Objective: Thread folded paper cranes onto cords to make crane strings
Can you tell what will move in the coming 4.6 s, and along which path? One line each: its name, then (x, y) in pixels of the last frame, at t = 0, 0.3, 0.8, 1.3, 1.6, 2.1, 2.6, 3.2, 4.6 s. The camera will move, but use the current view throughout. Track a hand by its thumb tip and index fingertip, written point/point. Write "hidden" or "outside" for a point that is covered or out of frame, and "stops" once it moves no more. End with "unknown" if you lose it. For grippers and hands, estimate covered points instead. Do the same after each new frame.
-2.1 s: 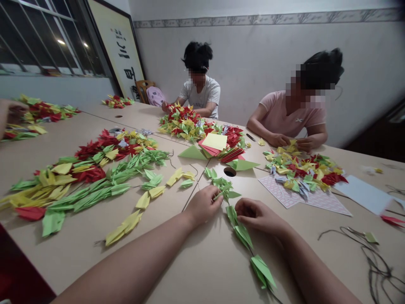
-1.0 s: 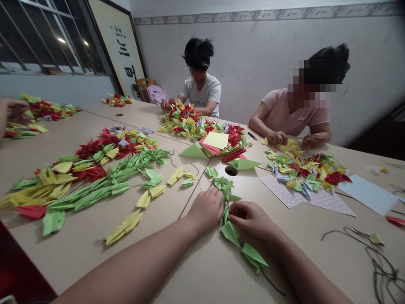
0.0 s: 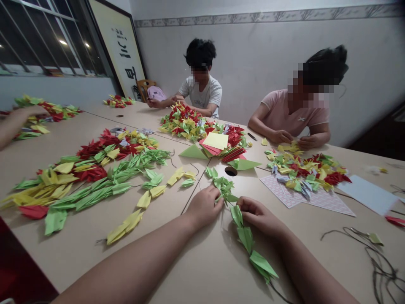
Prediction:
green paper crane string: (237, 218) (236, 218) (236, 216) (235, 216) (235, 216) (231, 213) (235, 209) (235, 209) (234, 206)
left hand: (222, 198)/(220, 202) (223, 200)/(220, 203) (229, 206)/(225, 203) (233, 219)/(230, 211) (229, 215)/(228, 214) (227, 208)/(227, 209) (226, 208)/(225, 210) (234, 206)/(229, 210) (230, 202)/(225, 208)
right hand: (236, 213)/(242, 214) (236, 214)/(241, 214) (236, 210)/(239, 211) (235, 211)/(236, 210) (236, 213)/(238, 211) (231, 212)/(236, 212) (237, 201)/(238, 204) (237, 204)/(239, 209) (238, 201)/(240, 207)

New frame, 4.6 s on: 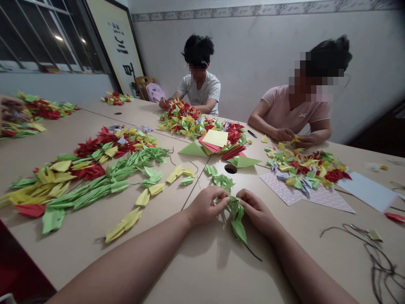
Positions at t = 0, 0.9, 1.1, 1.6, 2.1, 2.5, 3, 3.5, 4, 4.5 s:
green paper crane string: (234, 203) (233, 203) (234, 202) (236, 203) (237, 214) (235, 215) (238, 220) (236, 218) stops
left hand: (229, 200)/(224, 206) (231, 205)/(226, 205) (230, 203)/(225, 202) (228, 203)/(224, 204) (230, 209)/(226, 212) (227, 209)/(224, 207) (253, 254)/(237, 236) (241, 246)/(234, 238) (240, 239)/(229, 231) (237, 237)/(232, 231)
right hand: (237, 198)/(239, 205) (236, 206)/(238, 210) (241, 201)/(241, 201) (243, 225)/(241, 204) (252, 240)/(252, 229) (248, 242)/(247, 228) (246, 247)/(245, 231) (247, 246)/(246, 235) (249, 247)/(248, 230) (245, 235)/(245, 234)

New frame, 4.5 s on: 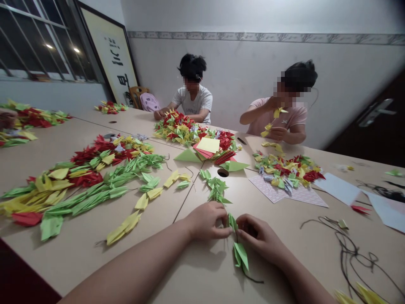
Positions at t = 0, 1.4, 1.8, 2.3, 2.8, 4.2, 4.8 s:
left hand: (230, 232)/(225, 227) (232, 221)/(225, 226) (234, 217)/(226, 222) (235, 220)/(230, 226) (234, 219)/(229, 225) (238, 224)/(231, 229) (237, 221)/(232, 227)
right hand: (237, 230)/(237, 229) (242, 222)/(242, 222) (240, 224)/(242, 226) (239, 223)/(248, 229) (239, 223)/(247, 228) (242, 220)/(244, 223) (242, 222)/(245, 222)

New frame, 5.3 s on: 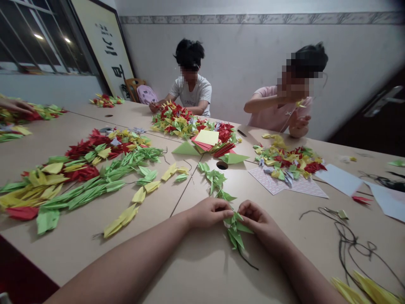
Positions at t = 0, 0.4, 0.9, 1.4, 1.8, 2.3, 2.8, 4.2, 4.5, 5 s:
left hand: (234, 215)/(231, 220) (234, 215)/(230, 218) (235, 219)/(228, 216) (232, 222)/(229, 218) (228, 213)/(222, 212) (225, 208)/(220, 211) (225, 209)/(217, 211) (245, 241)/(225, 230) (244, 243)/(228, 229) (234, 232)/(228, 235)
right hand: (239, 215)/(241, 214) (240, 214)/(244, 213) (238, 219)/(240, 208) (238, 219)/(240, 211) (243, 238)/(248, 232) (239, 241)/(240, 236) (243, 238)/(244, 240) (242, 223)/(251, 228) (240, 229)/(247, 231) (239, 228)/(250, 231)

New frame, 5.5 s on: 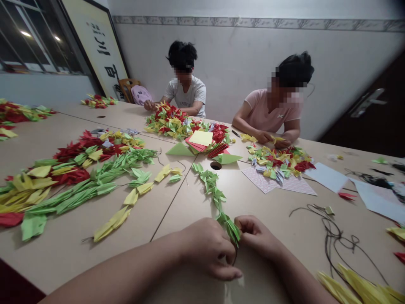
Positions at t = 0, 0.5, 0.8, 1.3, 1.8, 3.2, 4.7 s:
left hand: (238, 270)/(223, 263) (220, 218)/(214, 221) (218, 209)/(213, 214) (239, 253)/(222, 234) (228, 237)/(223, 238) (235, 250)/(224, 243) (228, 235)/(223, 237)
right hand: (235, 239)/(245, 240) (241, 245)/(244, 246) (242, 244)/(245, 245) (237, 241)/(240, 243) (231, 236)/(233, 241) (236, 240)/(234, 242) (237, 238)/(236, 242)

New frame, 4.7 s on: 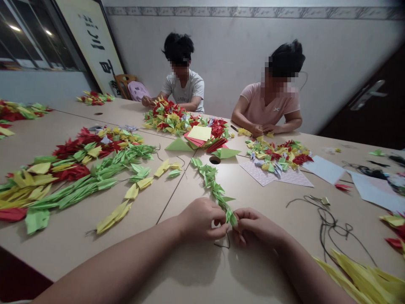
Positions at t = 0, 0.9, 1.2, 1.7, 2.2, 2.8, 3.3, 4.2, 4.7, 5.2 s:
left hand: (226, 226)/(221, 228) (225, 219)/(219, 223) (228, 218)/(228, 222) (230, 217)/(223, 222) (231, 215)/(224, 219) (230, 212)/(222, 218) (229, 212)/(223, 216) (229, 223)/(225, 220) (230, 215)/(225, 224) (227, 207)/(222, 217)
right hand: (235, 228)/(234, 232) (231, 220)/(234, 225) (234, 222)/(236, 226) (233, 221)/(237, 225) (235, 219)/(238, 223) (232, 211)/(236, 223) (231, 215)/(235, 223) (232, 219)/(239, 226) (231, 215)/(234, 226) (237, 208)/(236, 220)

